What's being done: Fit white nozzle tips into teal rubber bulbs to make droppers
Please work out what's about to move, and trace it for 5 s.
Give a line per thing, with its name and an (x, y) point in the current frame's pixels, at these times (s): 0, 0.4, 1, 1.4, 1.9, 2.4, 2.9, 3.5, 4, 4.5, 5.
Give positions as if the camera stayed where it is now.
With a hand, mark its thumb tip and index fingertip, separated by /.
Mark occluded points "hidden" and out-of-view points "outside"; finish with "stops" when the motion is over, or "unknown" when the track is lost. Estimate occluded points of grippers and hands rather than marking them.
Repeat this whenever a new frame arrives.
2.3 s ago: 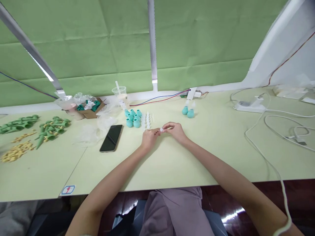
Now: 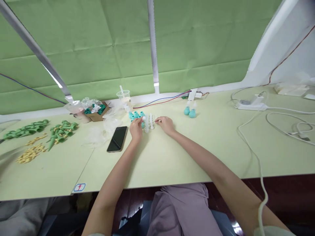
teal rubber bulb: (131, 114) (131, 114) (131, 114) (131, 114) (131, 114) (131, 114) (131, 114) (119, 109) (133, 121) (144, 131) (154, 132)
translucent white nozzle: (144, 119) (144, 119) (125, 113) hidden hidden hidden hidden hidden hidden hidden hidden
left hand: (141, 120)/(144, 118) (142, 120)/(142, 119) (125, 113)/(125, 113) (127, 116)/(127, 116) (152, 116)/(152, 117) (151, 128)/(154, 129) (128, 114)/(125, 110) (120, 110)/(118, 108) (136, 119)/(132, 117) (146, 131)/(143, 127) (155, 131)/(154, 127)
right hand: (157, 122)/(155, 122) (155, 123)/(153, 121) (164, 120)/(162, 120) (163, 121)/(161, 122) (162, 123)/(159, 120) (163, 124)/(159, 123) (165, 123)/(160, 122) (166, 120)/(162, 120) (166, 122)/(161, 121) (161, 126)/(157, 122) (157, 127)/(157, 127)

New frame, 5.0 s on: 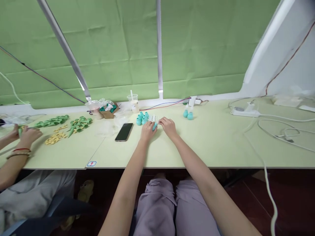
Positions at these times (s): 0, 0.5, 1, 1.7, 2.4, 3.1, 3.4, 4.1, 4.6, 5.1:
teal rubber bulb: (155, 126) (155, 126) (156, 124) (133, 111) (136, 114) stops
left hand: (157, 127)/(156, 124) (157, 126)/(156, 123) (158, 125)/(156, 121) (135, 111)/(132, 110) (137, 115)/(137, 114) (131, 115)/(132, 112) (130, 121)/(134, 119) (131, 121)/(134, 119) (136, 115)/(135, 113) (137, 113)/(137, 113)
right hand: (159, 122)/(159, 123) (160, 121)/(159, 123) (162, 116)/(162, 118) (163, 122)/(163, 121) (163, 123)/(162, 124) (163, 124)/(162, 125) (162, 121)/(161, 121) (160, 122)/(160, 122) (164, 117)/(162, 118) (163, 117)/(161, 118)

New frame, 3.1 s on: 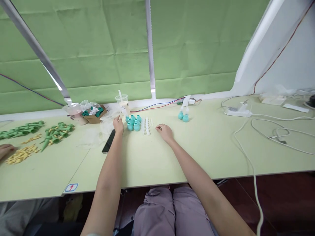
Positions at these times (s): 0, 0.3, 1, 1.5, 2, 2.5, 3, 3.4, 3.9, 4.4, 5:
teal rubber bulb: (127, 119) (127, 119) (127, 119) (127, 119) (128, 119) (126, 117) (143, 125) (149, 129) (151, 130) (150, 128) (120, 123)
translucent white nozzle: hidden hidden hidden hidden hidden hidden (148, 123) (153, 127) (155, 128) (155, 123) (147, 131)
left hand: (121, 119)/(121, 116) (120, 128)/(123, 125) (120, 127)/(124, 124) (126, 119)/(124, 116) (128, 117)/(127, 116) (124, 114)/(124, 114) (146, 125)/(147, 121) (153, 130)/(152, 126) (153, 132)/(152, 130) (151, 127)/(150, 130) (122, 120)/(120, 121)
right hand: (157, 128)/(156, 129) (155, 124)/(154, 125) (153, 126)/(153, 125) (158, 120)/(156, 121) (157, 121)/(155, 121) (157, 121)/(154, 122) (156, 120)/(155, 116) (155, 127)/(151, 125) (153, 128)/(153, 127) (156, 123)/(155, 120) (144, 134)/(143, 130)

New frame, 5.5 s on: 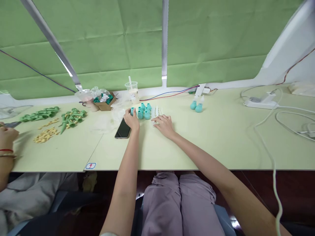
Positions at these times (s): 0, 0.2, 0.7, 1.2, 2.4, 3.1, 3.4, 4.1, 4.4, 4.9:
teal rubber bulb: (132, 111) (132, 111) (136, 105) (138, 105) (138, 105) (138, 105) hidden hidden hidden hidden
teal rubber bulb: (199, 108) (199, 108) (199, 108) (199, 108) (197, 107) (157, 106) (137, 105) (136, 109) stops
left hand: (134, 109)/(131, 109) (133, 109)/(131, 109) (136, 104)/(135, 104) (134, 104)/(133, 103) (126, 115)/(128, 112) (168, 116)/(167, 117) (137, 99)/(136, 99) (134, 105)/(133, 104) (135, 105)/(133, 104) (132, 106)/(126, 102)
right hand: (155, 124)/(151, 120) (155, 123)/(153, 118) (162, 117)/(159, 116) (163, 117)/(159, 116) (200, 99)/(196, 96) (173, 111)/(174, 111) (178, 110)/(177, 109) (174, 113)/(174, 112) stops

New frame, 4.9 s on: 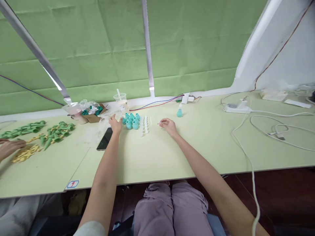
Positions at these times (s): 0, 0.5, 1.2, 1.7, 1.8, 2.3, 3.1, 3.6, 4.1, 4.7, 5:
translucent white nozzle: (118, 117) (156, 127) (153, 127) (155, 126) (154, 127) (141, 123) (141, 124) (142, 124) (142, 124) (145, 124) hidden
left hand: (121, 117)/(115, 114) (155, 128)/(156, 125) (154, 128)/(154, 126) (155, 129)/(154, 126) (154, 129)/(155, 126) (140, 122)/(141, 121) (141, 122)/(141, 123) (142, 123)/(142, 124) (143, 125)/(142, 125) (145, 125)/(144, 125) (142, 123)/(142, 122)
right hand: (159, 123)/(161, 122) (155, 127)/(156, 126) (154, 127)/(153, 127) (155, 126)/(155, 125) (156, 126)/(155, 126) (160, 122)/(160, 123) (152, 125)/(151, 125) (150, 125)/(148, 125) (150, 126)/(148, 125) (146, 128)/(144, 122) (147, 129)/(146, 128)

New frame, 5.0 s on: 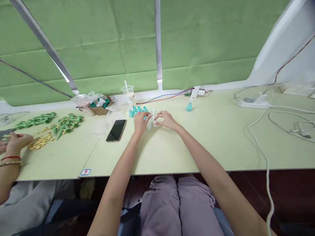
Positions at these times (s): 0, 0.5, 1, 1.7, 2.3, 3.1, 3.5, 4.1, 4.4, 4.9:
teal rubber bulb: (131, 113) (131, 113) (131, 113) (149, 113) (153, 120) (152, 120) (146, 117) (149, 119) stops
left hand: (151, 115)/(150, 115) (128, 114)/(130, 114) (129, 112)/(127, 111) (150, 113)/(151, 106) (156, 120)/(157, 113) (153, 119)/(154, 113) (149, 117)/(149, 112) (151, 119)/(152, 113) (153, 120)/(155, 115) (155, 119)/(154, 114)
right hand: (155, 122)/(155, 121) (157, 129)/(157, 127) (157, 117)/(159, 119) (161, 113)/(158, 110) (160, 116)/(159, 117) (166, 105)/(164, 108) (162, 119)/(161, 118) (160, 119)/(158, 117) (155, 115)/(154, 118) (154, 117)/(154, 114)

